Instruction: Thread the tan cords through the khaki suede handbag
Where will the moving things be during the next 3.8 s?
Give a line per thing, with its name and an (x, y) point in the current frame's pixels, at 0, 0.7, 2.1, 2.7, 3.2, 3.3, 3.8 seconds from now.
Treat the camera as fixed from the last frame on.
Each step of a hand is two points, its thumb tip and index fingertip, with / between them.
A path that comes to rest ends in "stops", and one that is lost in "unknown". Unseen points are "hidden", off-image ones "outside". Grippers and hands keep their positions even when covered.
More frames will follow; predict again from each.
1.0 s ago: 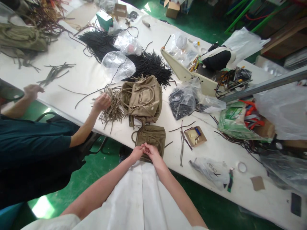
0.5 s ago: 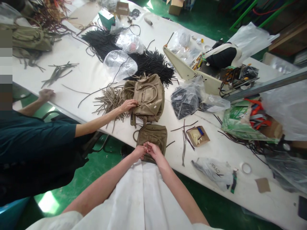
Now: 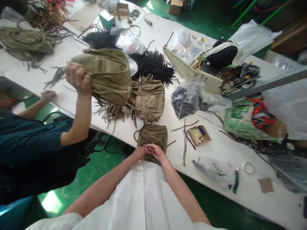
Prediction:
khaki suede handbag: (153, 141) (153, 140) (152, 143) (159, 142) (163, 139) (164, 139) (167, 141)
left hand: (149, 147)/(148, 152) (149, 148)/(148, 149) (143, 153)/(142, 152) (150, 159)/(147, 156) (149, 156)/(149, 156) (148, 160)/(147, 158) (144, 164)/(146, 165)
right hand: (148, 145)/(147, 147) (146, 142)/(146, 143) (152, 149)/(152, 150) (158, 144)/(158, 143) (173, 138)/(171, 136) (172, 138)/(171, 137) (177, 141)/(176, 142)

